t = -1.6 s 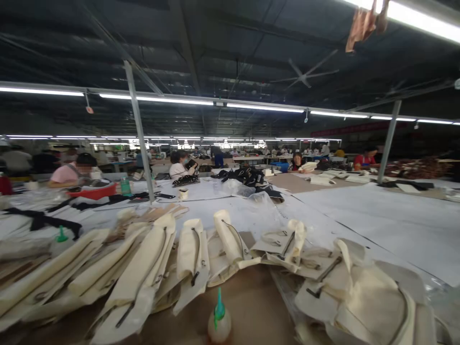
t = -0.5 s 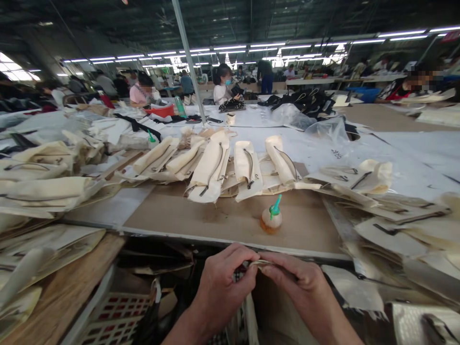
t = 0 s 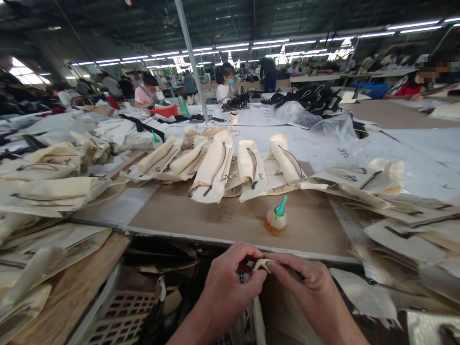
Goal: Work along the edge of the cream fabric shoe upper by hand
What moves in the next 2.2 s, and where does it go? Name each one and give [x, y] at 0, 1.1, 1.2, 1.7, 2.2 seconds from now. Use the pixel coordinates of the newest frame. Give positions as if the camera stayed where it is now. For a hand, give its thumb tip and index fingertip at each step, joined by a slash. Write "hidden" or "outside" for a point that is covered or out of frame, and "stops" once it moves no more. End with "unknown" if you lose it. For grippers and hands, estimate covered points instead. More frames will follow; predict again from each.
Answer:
cream fabric shoe upper: [260, 309] [256, 302] [255, 302] [251, 312] [258, 315]
left hand: [259, 270]/[265, 265] [257, 275]/[263, 267] [259, 271]/[263, 268] [254, 271]/[258, 278] [257, 271]/[261, 276]
right hand: [270, 268]/[262, 260] [267, 266]/[260, 262] [268, 266]/[261, 262] [271, 272]/[261, 266] [273, 275]/[261, 278]

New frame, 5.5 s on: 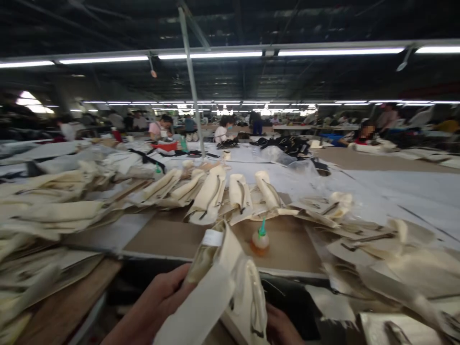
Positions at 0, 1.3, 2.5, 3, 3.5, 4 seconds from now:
cream fabric shoe upper: [223, 292] [243, 344] outside [231, 332] [236, 329] [241, 321]
left hand: [206, 281]/[204, 298] [228, 330]/[233, 326] [210, 342]/outside outside [227, 300]/[227, 310] [228, 296]/[227, 311]
right hand: [262, 301]/[254, 303] [250, 291]/[257, 307] [239, 281]/[238, 286] [239, 277]/[240, 285] [242, 281]/[244, 287] [247, 278]/[247, 282]

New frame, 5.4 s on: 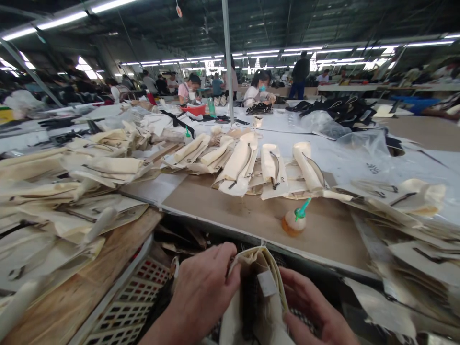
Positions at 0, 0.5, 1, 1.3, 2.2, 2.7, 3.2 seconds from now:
cream fabric shoe upper: [255, 299] [282, 318] [285, 322] [289, 322] [266, 314] [263, 312] [262, 298]
left hand: [230, 264]/[233, 265] [264, 264]/[269, 266] [266, 265]/[265, 272] [262, 260]/[263, 268] [258, 269]/[255, 270] [259, 265]/[257, 268] [264, 251]/[266, 256]
right hand: [281, 314]/[271, 275] [289, 295]/[272, 262] [294, 299]/[279, 270] [297, 273]/[278, 267] [287, 294]/[288, 296] [288, 292]/[286, 297] [288, 276]/[283, 282]

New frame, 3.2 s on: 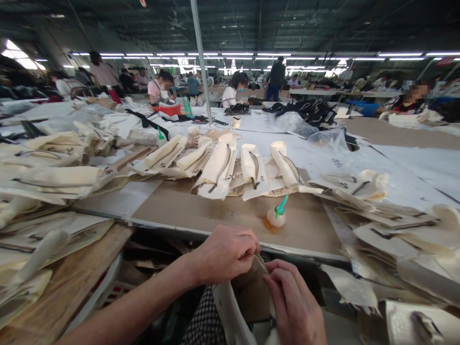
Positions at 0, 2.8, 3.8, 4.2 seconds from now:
cream fabric shoe upper: [248, 307] [248, 268] [241, 292] [245, 294]
left hand: [247, 255]/[250, 261] [237, 265]/[248, 252] [242, 262]/[238, 253] [243, 259]/[248, 259]
right hand: [272, 277]/[267, 284] [254, 274]/[244, 273] [268, 280]/[256, 259] [265, 278]/[257, 262]

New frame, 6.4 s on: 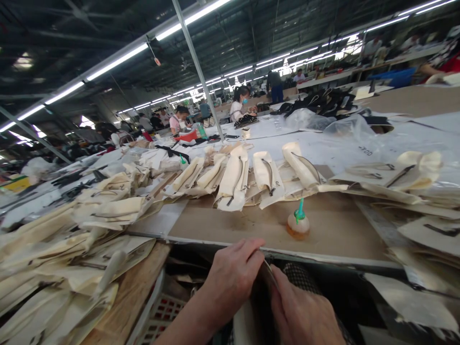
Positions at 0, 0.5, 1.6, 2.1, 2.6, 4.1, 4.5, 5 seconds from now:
cream fabric shoe upper: [259, 307] [260, 307] [276, 268] hidden hidden [270, 297] [272, 301] [274, 298]
left hand: [259, 260]/[265, 262] [262, 266]/[264, 275] [265, 253]/[278, 258] unknown
right hand: [281, 289]/[271, 269] [282, 283]/[274, 265] [280, 255]/[276, 257] [283, 254]/[278, 258] [286, 256]/[280, 261] [284, 266]/[283, 265] [290, 266]/[288, 271] [292, 263]/[286, 271]

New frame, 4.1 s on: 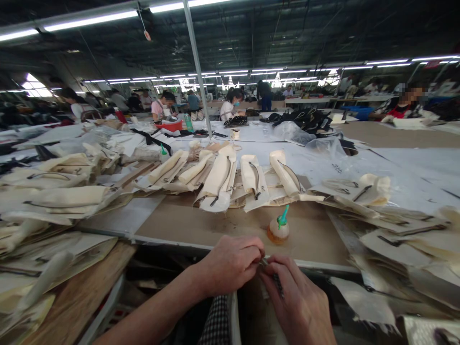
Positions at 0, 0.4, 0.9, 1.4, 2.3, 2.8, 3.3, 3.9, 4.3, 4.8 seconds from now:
cream fabric shoe upper: [252, 307] [254, 311] [256, 307] [256, 304] [257, 307] [257, 313] [255, 308] [250, 309] [257, 314] [267, 315]
left hand: [255, 263]/[257, 268] [256, 265]/[261, 272] [256, 262]/[257, 268] [259, 259]/[259, 265] [257, 263]/[253, 251] [259, 265]/[259, 252] [257, 265]/[259, 257] [244, 270]/[246, 275] [262, 279]/[261, 276] [264, 272]/[267, 278]
right hand: [269, 273]/[267, 272] [275, 273]/[270, 278] [276, 270]/[270, 278] [275, 267]/[274, 278] [268, 267]/[288, 279] [269, 280]/[268, 282] [265, 274]/[257, 266] [261, 267]/[250, 257] [283, 276]/[271, 261] [285, 278]/[274, 269]

